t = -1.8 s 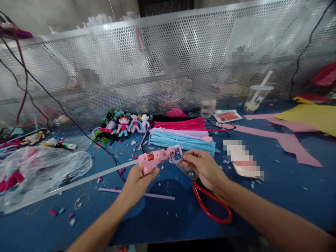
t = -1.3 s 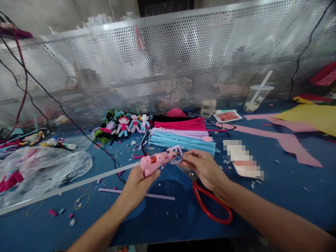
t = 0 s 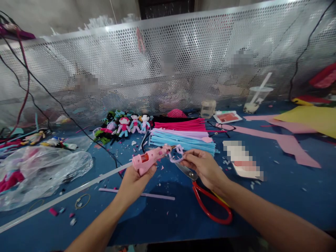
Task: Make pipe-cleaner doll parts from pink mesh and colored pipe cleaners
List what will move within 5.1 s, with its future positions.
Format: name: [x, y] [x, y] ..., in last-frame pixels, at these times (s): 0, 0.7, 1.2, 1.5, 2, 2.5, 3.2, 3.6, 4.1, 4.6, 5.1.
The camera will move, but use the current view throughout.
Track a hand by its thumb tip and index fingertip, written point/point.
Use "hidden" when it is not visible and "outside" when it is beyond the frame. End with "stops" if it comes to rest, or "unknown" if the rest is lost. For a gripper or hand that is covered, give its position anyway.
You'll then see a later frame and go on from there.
pink hot glue gun: [149, 158] [111, 149] [109, 153] stops
lavender pipe-cleaner frame: [176, 154] [175, 155] [175, 156] [173, 158] [172, 161] [172, 162] [172, 163] [172, 164] [172, 162] [172, 164] [172, 165]
left hand: [155, 167]/[156, 162] [118, 154]/[116, 158] [118, 172]/[115, 168] [176, 165]/[171, 149] [178, 165]/[177, 158] [173, 159]/[172, 161] [173, 160]/[172, 161] [173, 160]/[173, 162] [176, 164]/[174, 157] [175, 161]/[176, 164] [176, 163]/[177, 166]
right hand: [182, 154]/[185, 155] [182, 155]/[183, 157] [181, 157]/[183, 158] [180, 159]/[181, 159] [178, 161]/[180, 161] [178, 161]/[177, 160] [177, 164]/[179, 164] [177, 164]/[179, 165] [178, 162]/[180, 161] [177, 163]/[178, 163] [177, 166]/[178, 166]

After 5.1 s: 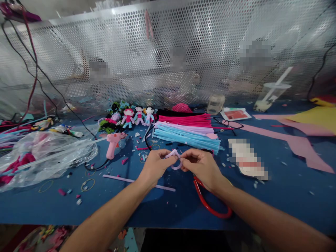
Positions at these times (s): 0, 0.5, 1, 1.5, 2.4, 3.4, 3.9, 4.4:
lavender pipe-cleaner frame: [175, 158] [176, 157] [175, 158] [178, 159] [176, 153] [181, 152] [185, 155] [185, 154]
left hand: [178, 156]/[179, 159] [179, 154]/[178, 158] [178, 154]/[178, 157] [179, 156]/[178, 158] [174, 151]/[175, 150] [178, 157]/[179, 152] [183, 163]/[184, 161] [176, 156]/[177, 154]
right hand: [179, 159]/[181, 159] [181, 157]/[182, 158] [180, 158]/[181, 159] [181, 157]/[180, 158] [183, 152]/[184, 145] [181, 155]/[178, 152] stops

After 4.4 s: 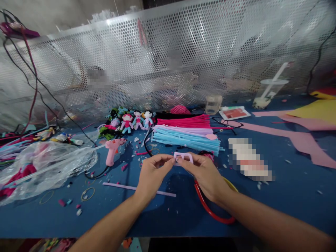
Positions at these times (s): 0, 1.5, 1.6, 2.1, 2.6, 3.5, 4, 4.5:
lavender pipe-cleaner frame: [183, 158] [184, 158] [183, 159] [183, 159] [179, 157] [167, 161] [174, 162] [176, 162]
left hand: [175, 160]/[176, 158] [174, 163]/[177, 163] [174, 162]/[176, 163] [174, 163]/[176, 164] [170, 158]/[172, 159] [162, 153]/[164, 155] [168, 157]/[167, 157] [169, 158]/[168, 159]
right hand: [179, 160]/[175, 158] [180, 159]/[178, 160] [180, 159]/[177, 161] [179, 159]/[177, 161] [179, 160]/[175, 156] [182, 154]/[181, 161] [176, 161]/[174, 164] [177, 161]/[175, 166]

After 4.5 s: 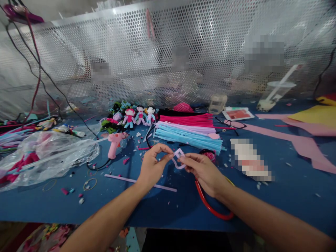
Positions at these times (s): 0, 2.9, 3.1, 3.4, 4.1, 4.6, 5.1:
lavender pipe-cleaner frame: [179, 158] [184, 143] [181, 147] [178, 151] [174, 157] [174, 159] [176, 156]
right hand: [180, 157]/[178, 162] [191, 145]/[192, 147] [190, 147]/[190, 151] [186, 152]/[186, 156] [180, 158]/[179, 158] [179, 161]/[179, 161] [181, 156]/[181, 156]

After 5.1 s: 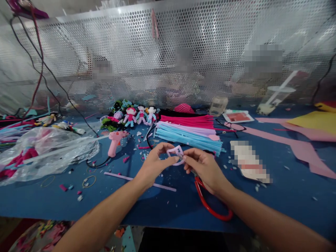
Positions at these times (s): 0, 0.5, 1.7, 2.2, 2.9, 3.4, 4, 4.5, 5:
pink hot glue gun: [116, 140] [116, 140] [116, 140] [116, 140] [116, 140] [113, 139] [134, 135] [184, 141] [179, 147]
lavender pipe-cleaner frame: [176, 155] [179, 158] [177, 150] [171, 154] [126, 149] [153, 166] [94, 187] [140, 143] [141, 145]
left hand: [178, 156]/[176, 150] [175, 153]/[176, 153] [172, 151]/[172, 149] [169, 148]/[171, 147] [125, 144]/[127, 140] [146, 156]/[152, 154] [85, 182]/[89, 173] [136, 139]/[141, 137] [135, 140]/[139, 139]
right hand: [182, 156]/[182, 156] [182, 157]/[180, 154] [187, 152]/[184, 149] [193, 145]/[192, 149] [154, 148]/[157, 160] [134, 156]/[130, 151] [126, 139]/[127, 142] [173, 144]/[177, 155] [171, 159]/[170, 159]

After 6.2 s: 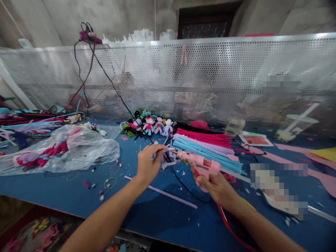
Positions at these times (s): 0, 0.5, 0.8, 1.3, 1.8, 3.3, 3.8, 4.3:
pink hot glue gun: [201, 164] [201, 162] [201, 162] [203, 162] [201, 163] hidden [153, 159] [153, 159]
lavender pipe-cleaner frame: [169, 157] [170, 157] [170, 157] [171, 156] [170, 157] [137, 172] outside [212, 158]
left hand: [164, 150]/[168, 149] [166, 150]/[168, 150] [166, 149]/[168, 150] [165, 150]/[167, 149] [165, 150]/[167, 150] [119, 151]/[103, 147] outside [205, 157]/[204, 156]
right hand: [195, 177]/[191, 175] [195, 173]/[195, 177] [195, 173]/[196, 178] [197, 171]/[199, 181] [195, 174]/[195, 179] unknown

